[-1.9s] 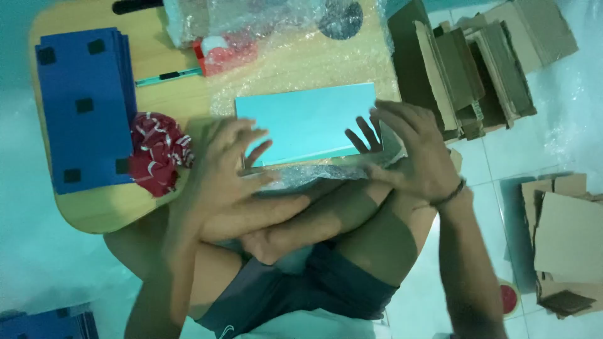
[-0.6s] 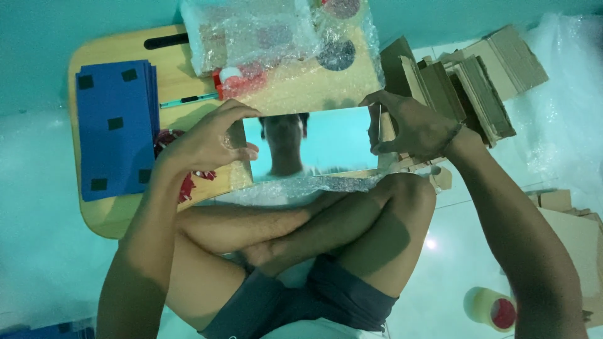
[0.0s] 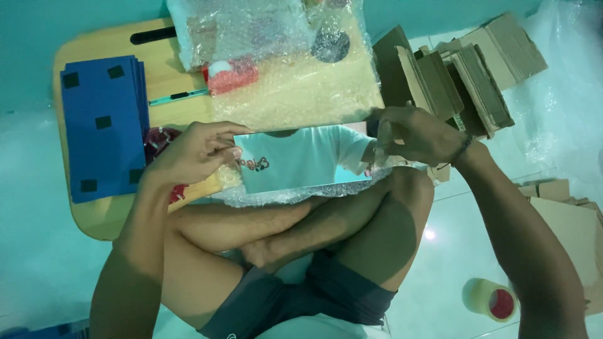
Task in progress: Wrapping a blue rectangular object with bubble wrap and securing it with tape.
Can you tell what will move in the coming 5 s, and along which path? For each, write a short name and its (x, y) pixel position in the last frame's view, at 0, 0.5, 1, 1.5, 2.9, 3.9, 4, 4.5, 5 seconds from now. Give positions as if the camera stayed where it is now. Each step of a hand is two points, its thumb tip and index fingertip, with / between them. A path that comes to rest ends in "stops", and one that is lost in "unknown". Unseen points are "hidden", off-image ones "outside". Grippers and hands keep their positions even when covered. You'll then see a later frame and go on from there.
blue-backed rectangular mirror: (303, 158) (313, 129) (320, 130) (310, 147) (301, 140) (302, 136) (302, 138) stops
left hand: (237, 150)/(253, 131) (212, 146)/(218, 113) (230, 142)/(239, 130) (236, 154)/(242, 150) (235, 189)/(244, 160) (256, 182)/(261, 124) (257, 183)/(260, 126) (255, 184)/(259, 131) (255, 187)/(259, 132)
right hand: (387, 150)/(379, 133) (391, 162)/(383, 143) (387, 178)/(370, 116) (380, 200)/(356, 97) (377, 175)/(340, 83) (356, 174)/(336, 94) (358, 177)/(335, 97) (363, 176)/(336, 103) (361, 175)/(339, 106)

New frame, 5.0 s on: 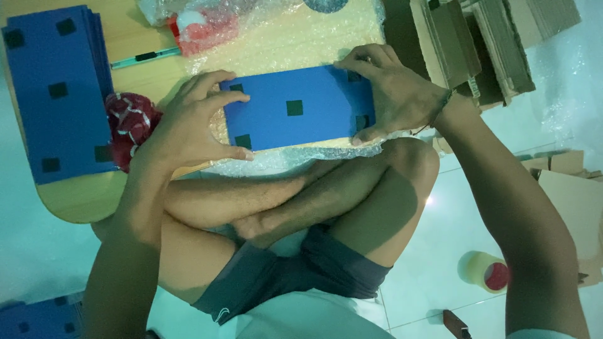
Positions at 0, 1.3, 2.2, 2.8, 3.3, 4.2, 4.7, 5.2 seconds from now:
clear bubble wrap sheet: (287, 54) (287, 54) (283, 53) (281, 57) (274, 62) stops
left hand: (247, 160)/(247, 97) (255, 143)/(250, 103) (253, 142)/(247, 141) (252, 132)/(255, 127) (257, 138)/(260, 131) (258, 142)/(261, 136) (257, 144)/(258, 135) (259, 147)/(256, 131)
right hand: (364, 143)/(339, 63) (357, 130)/(362, 85) (339, 128)/(347, 122) (313, 150)/(324, 131) (325, 154)/(322, 146) (328, 144)/(321, 152) (325, 137)/(321, 145) (327, 153)/(321, 147)

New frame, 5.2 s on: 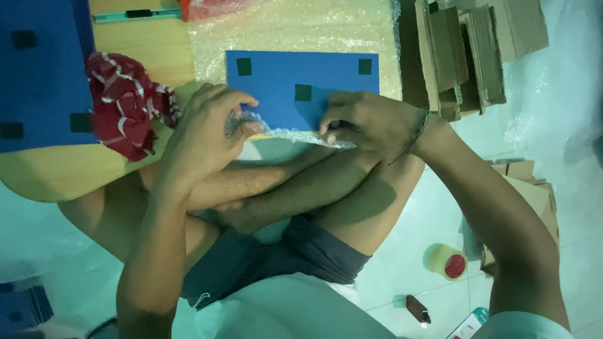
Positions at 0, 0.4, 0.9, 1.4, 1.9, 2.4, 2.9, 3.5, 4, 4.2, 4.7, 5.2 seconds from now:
clear bubble wrap sheet: (295, 34) (297, 37) (296, 38) (295, 40) (296, 42) (295, 40) (295, 40) (293, 39) (301, 42) (305, 44) (315, 51) (311, 53)
left hand: (260, 123)/(253, 105) (314, 147)/(309, 131) (312, 137)/(304, 140) (313, 136)/(305, 141) (308, 134)/(306, 140) (308, 136)/(304, 140) (308, 128)/(296, 142) (317, 122)/(310, 122) (315, 124)/(320, 113) (328, 118)/(317, 117) (313, 120)/(326, 120) (322, 135)/(327, 118)
right hand: (328, 139)/(321, 132) (319, 135)/(322, 131) (336, 134)/(327, 124) (339, 132)/(328, 123) (334, 138)/(329, 126) (329, 134)/(314, 128) (327, 164)/(334, 131) (326, 123)/(321, 115) (330, 132)/(332, 89) (333, 133)/(333, 93) (335, 127)/(335, 99) (336, 132)/(329, 103)

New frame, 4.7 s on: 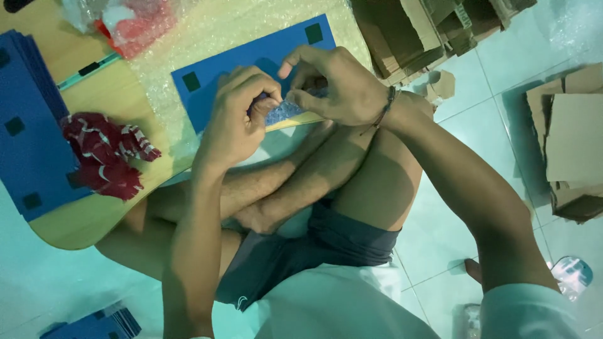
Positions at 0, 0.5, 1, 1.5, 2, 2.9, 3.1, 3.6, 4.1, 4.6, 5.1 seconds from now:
clear bubble wrap sheet: (241, 30) (242, 33) (245, 34) (245, 33) (247, 35) (245, 39) (246, 39) (246, 39) (243, 38) (238, 36) (234, 43)
left hand: (271, 103)/(278, 100) (290, 114)/(287, 95) (282, 102)/(289, 108) (274, 106)/(283, 117) (281, 101)/(292, 97) (261, 96)/(275, 103) (261, 98)/(274, 105) (265, 97)/(270, 97) (258, 94)/(267, 92) (259, 99)/(266, 92) (264, 98)/(264, 71)
right hand: (299, 100)/(285, 72) (303, 105)/(281, 79) (299, 101)/(293, 101) (298, 100)/(294, 98) (302, 107)/(298, 102) (300, 97)/(295, 98) (304, 99)/(294, 93) (300, 96)/(282, 83) (296, 104)/(278, 95) (290, 92)/(273, 95) (288, 95)/(275, 85)

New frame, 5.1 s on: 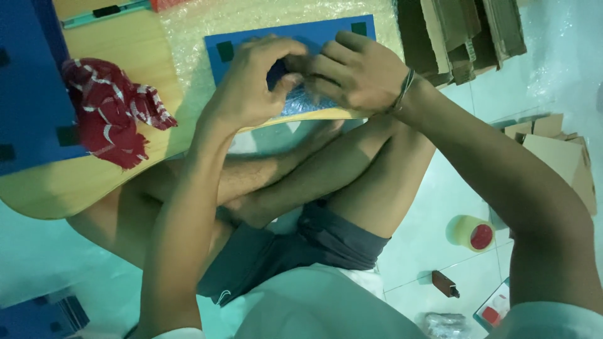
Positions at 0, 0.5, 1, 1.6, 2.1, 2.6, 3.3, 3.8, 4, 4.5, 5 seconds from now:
clear bubble wrap sheet: (279, 19) (279, 12) (278, 8) (276, 2) outside outside outside outside outside outside outside
left hand: (295, 83)/(305, 55) (314, 101)/(310, 43) (312, 103)/(306, 29) (303, 103)/(306, 32) (303, 97)/(302, 43) (299, 83)/(297, 51) (297, 86)/(297, 52) (295, 81)/(297, 59) (293, 80)/(292, 61) (271, 120)/(256, 114) (229, 116)/(232, 108)
right hand: (319, 84)/(308, 72) (319, 80)/(318, 76) (316, 77)/(315, 65) (320, 62)/(319, 59) (386, 19)/(381, 17) (282, 141)/(274, 132) (277, 122)/(274, 107) (274, 152)/(291, 154) (301, 156)/(308, 141) (304, 113)/(305, 77) (344, 110)/(320, 67)

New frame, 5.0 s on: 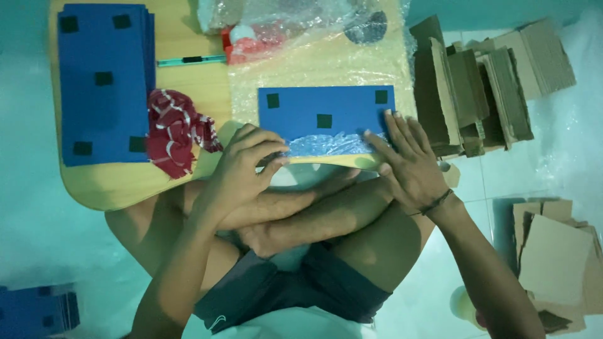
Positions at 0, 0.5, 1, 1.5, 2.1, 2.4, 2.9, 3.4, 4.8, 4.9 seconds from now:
clear bubble wrap sheet: (320, 68) (316, 65) (318, 66) (340, 73) stops
red tape dispenser: (253, 43) (253, 43) (253, 43) (253, 43) (215, 53) (220, 75) (343, 138) (342, 144) (346, 148) (346, 148)
left hand: (286, 156)/(288, 151) (275, 146)/(281, 150) (273, 159)/(276, 134) (234, 66)/(225, 20) (218, 75)/(205, 40) (210, 95)/(186, 51) (336, 153)/(334, 117) (339, 152)/(340, 128) (343, 159)/(344, 128) (343, 159)/(344, 128)
right hand: (381, 169)/(366, 131) (379, 161)/(395, 109) (343, 133)/(364, 96) (355, 135)/(376, 97) (356, 140)/(378, 101) (355, 138)/(376, 104) (382, 128)/(379, 108) (368, 160)/(369, 151) (384, 161)/(389, 166) (380, 159)/(386, 164)

